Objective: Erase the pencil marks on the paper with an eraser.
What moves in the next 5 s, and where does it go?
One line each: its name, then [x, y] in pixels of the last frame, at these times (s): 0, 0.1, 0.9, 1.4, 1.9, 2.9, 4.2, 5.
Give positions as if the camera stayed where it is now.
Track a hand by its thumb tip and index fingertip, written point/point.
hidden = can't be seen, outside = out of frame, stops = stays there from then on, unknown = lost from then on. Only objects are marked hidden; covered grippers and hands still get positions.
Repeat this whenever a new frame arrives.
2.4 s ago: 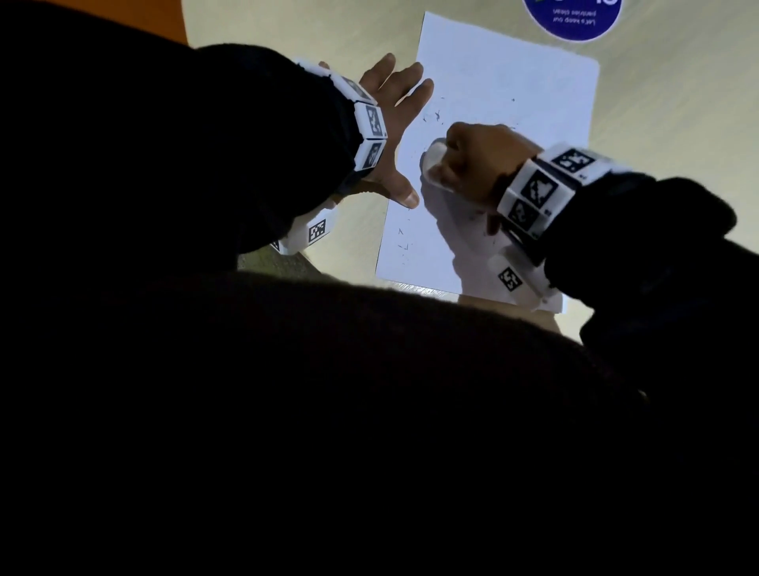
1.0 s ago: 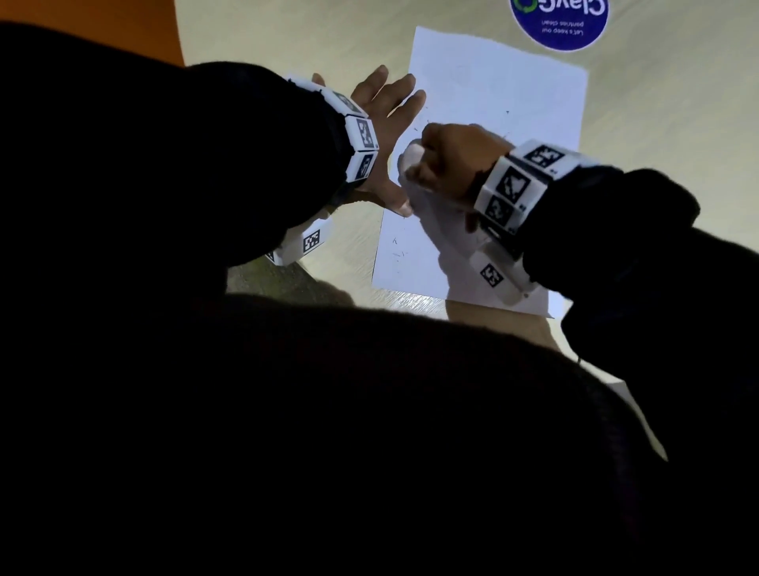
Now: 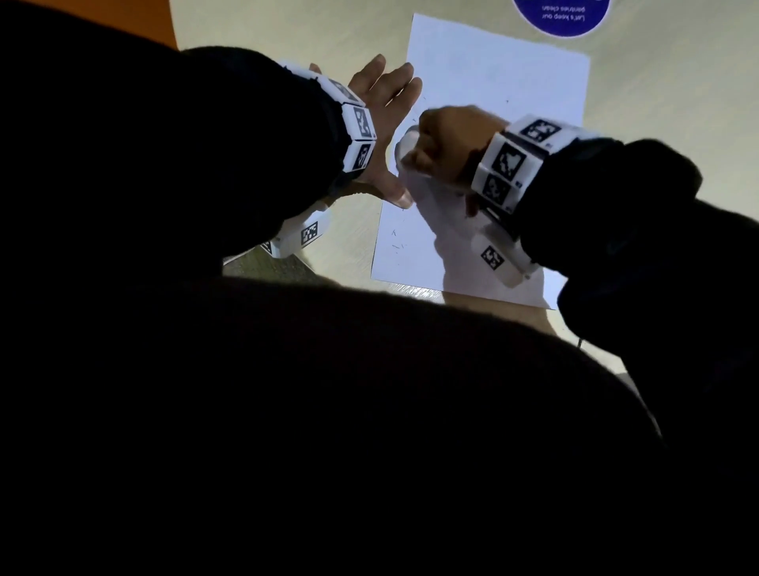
white eraser: [408, 146] [426, 116] [431, 148] [455, 123] [494, 165] [523, 120] [525, 173] [526, 149]
white sheet of paper: [482, 164] [482, 164] [482, 164] [482, 164] [447, 219] [440, 193] [436, 172] [444, 138]
left hand: [406, 201]/[408, 81] [407, 201]/[410, 80] [409, 201]/[411, 80] [412, 200]/[413, 79] [434, 137]/[439, 24] [491, 198]/[497, 106] [485, 202]/[499, 100] [494, 218]/[504, 109]
right hand: [415, 144]/[433, 146] [417, 122]/[447, 133] [435, 150]/[451, 148] [451, 132]/[469, 133] [490, 169]/[506, 173] [521, 111]/[539, 126] [526, 171]/[540, 179] [520, 152]/[535, 152]

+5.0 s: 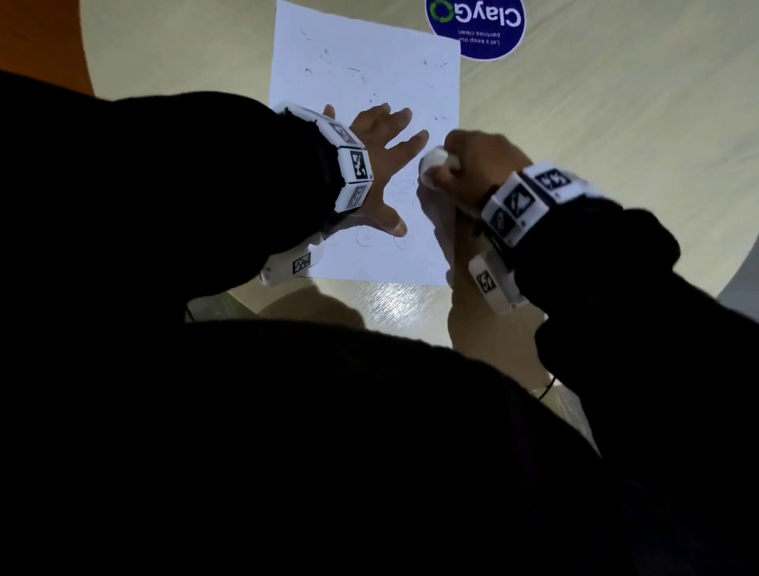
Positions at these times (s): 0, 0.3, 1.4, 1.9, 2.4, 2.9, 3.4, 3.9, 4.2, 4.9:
white eraser: [435, 164] [432, 185] [445, 162] [439, 190] [438, 178] [444, 176] [440, 198] [446, 176] [448, 173] [439, 195]
right hand: [429, 166]/[445, 167] [430, 183]/[445, 181] [442, 164]/[456, 158] [435, 201]/[453, 195] [435, 185]/[453, 177] [441, 191]/[455, 183] [442, 202]/[455, 191] [442, 188]/[459, 181] [442, 181]/[457, 172] [435, 202]/[451, 196]

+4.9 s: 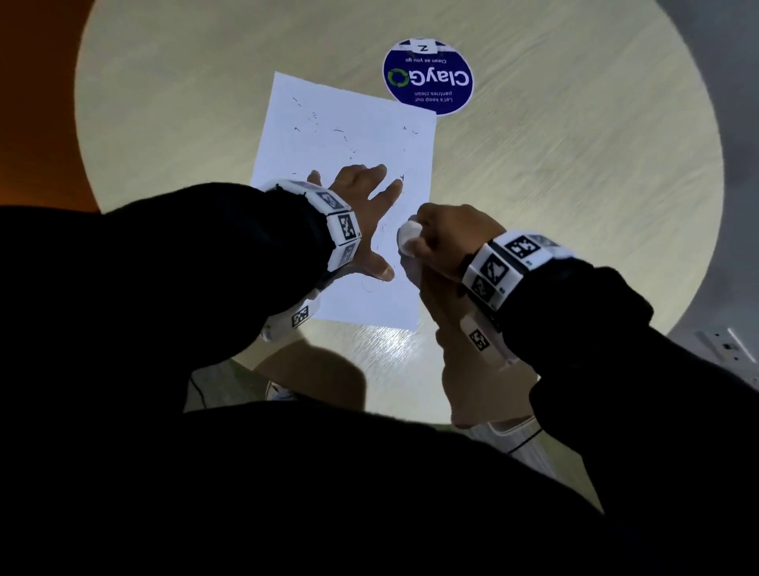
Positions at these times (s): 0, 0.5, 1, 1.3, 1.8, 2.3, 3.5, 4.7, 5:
white eraser: [409, 235] [400, 287] [402, 255] [402, 262] [400, 271] [402, 260] [398, 278] [407, 261] [414, 240]
left hand: [391, 275]/[396, 181] [390, 309]/[394, 208] [392, 310]/[395, 207] [392, 310]/[395, 207] [391, 310]/[394, 206] [391, 312]/[395, 207] [389, 311]/[394, 206] [390, 311]/[395, 206] [387, 300]/[389, 203]
right hand: [405, 242]/[420, 236] [400, 295]/[407, 287] [403, 265]/[414, 256] [400, 266]/[412, 258] [403, 287]/[413, 279] [400, 265]/[415, 256] [401, 287]/[413, 279] [408, 269]/[421, 260] [410, 249]/[426, 237]

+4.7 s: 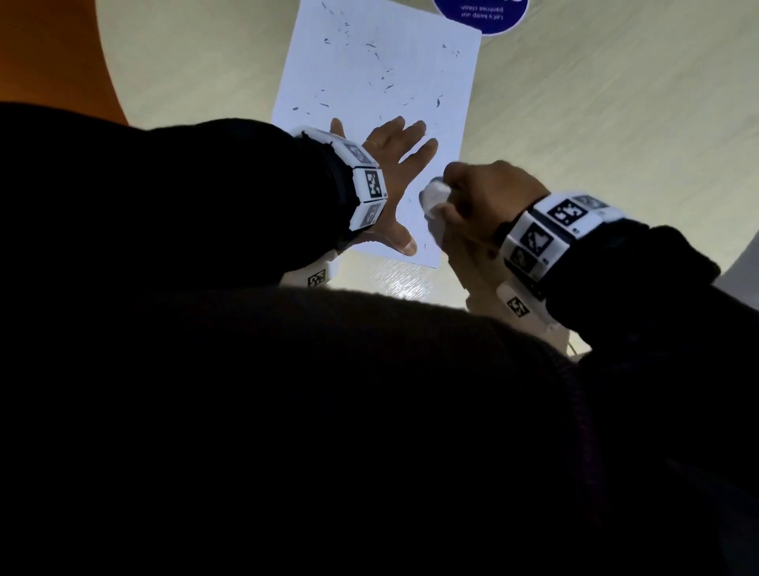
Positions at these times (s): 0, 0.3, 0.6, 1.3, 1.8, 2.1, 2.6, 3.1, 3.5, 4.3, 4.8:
white eraser: [436, 195] [445, 175] [424, 209] [405, 169] [401, 158] [395, 173] [414, 127] [394, 149] [386, 168] [398, 172] [412, 131]
left hand: [413, 248]/[428, 137] [411, 236]/[422, 133] [410, 235]/[419, 131] [389, 214]/[400, 113] [391, 214]/[405, 116] [392, 210]/[398, 109] [395, 210]/[397, 108] [395, 210]/[392, 106] stops
right hand: [436, 204]/[451, 195] [440, 183]/[458, 173] [424, 216]/[433, 208] [408, 171]/[419, 160] [402, 156]/[414, 158] [402, 169]/[416, 172] [407, 127]/[425, 128] [397, 156]/[411, 165] [392, 170]/[406, 178] [401, 160]/[418, 163] [406, 126]/[424, 133]

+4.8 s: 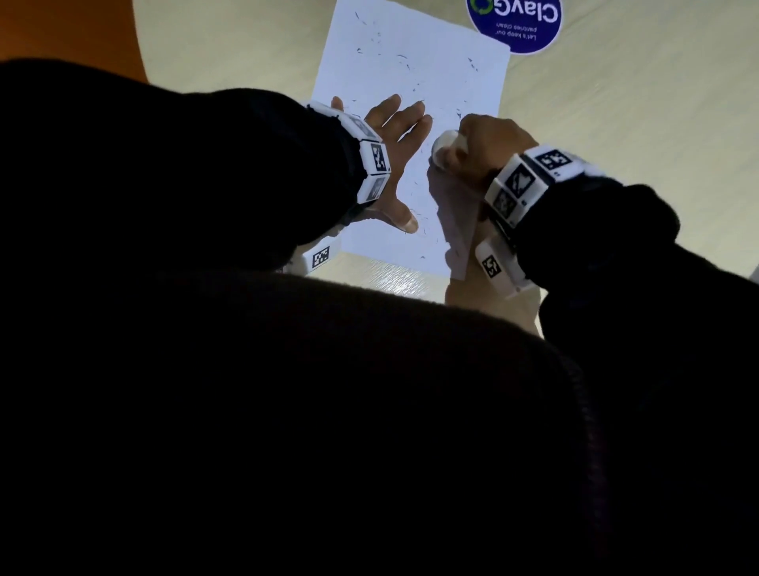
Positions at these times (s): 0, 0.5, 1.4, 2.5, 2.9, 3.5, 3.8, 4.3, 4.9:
white eraser: [446, 145] [433, 181] [437, 151] [437, 172] [443, 175] [435, 204] [436, 185] [420, 222] [438, 195]
left hand: [419, 225]/[422, 116] [418, 228]/[421, 118] [417, 227]/[423, 120] [416, 228]/[421, 119] [418, 227]/[421, 118] [404, 251]/[429, 154] stops
right hand: [441, 140]/[457, 147] [434, 189]/[448, 191] [432, 154]/[448, 159] [439, 168]/[457, 174] [442, 176]/[459, 182] [429, 217]/[443, 224] [436, 182]/[451, 193] [418, 227]/[437, 232] [432, 206]/[446, 210]

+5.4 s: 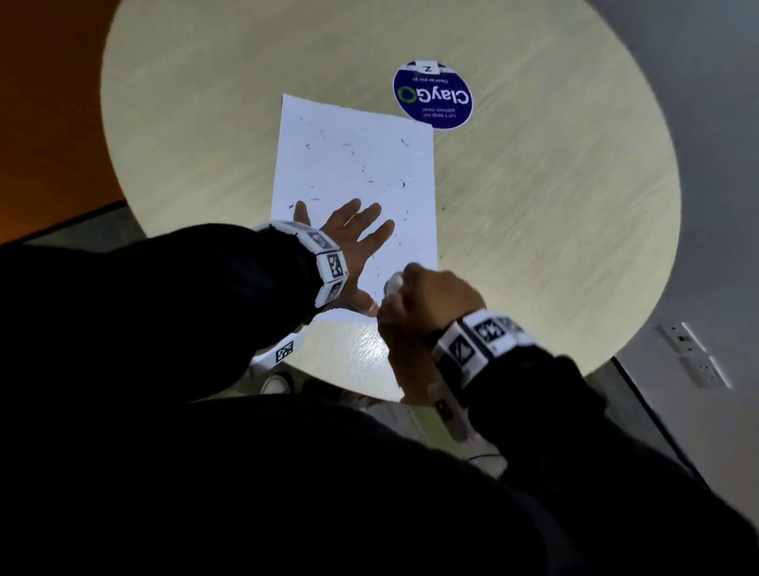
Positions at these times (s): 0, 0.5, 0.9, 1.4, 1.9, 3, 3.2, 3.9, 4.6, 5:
white eraser: [395, 284] [408, 286] [401, 286] [404, 269] [411, 263] [402, 286] [409, 271] [412, 276] [402, 272] [387, 280]
left hand: [380, 309]/[387, 219] [381, 308]/[391, 219] [379, 309]/[396, 226] [383, 306]/[397, 226] [383, 308]/[399, 227] [384, 307]/[398, 224] [384, 307]/[399, 225] [386, 307]/[399, 224] [366, 301]/[382, 214] [365, 299]/[379, 211]
right hand: [393, 285]/[409, 290] [406, 283]/[415, 282] [400, 300]/[404, 267] [400, 262]/[421, 265] [412, 262]/[418, 249] [407, 276]/[409, 268] [413, 261]/[415, 252] [417, 267]/[418, 256] [406, 268]/[407, 252] [388, 277]/[394, 259]

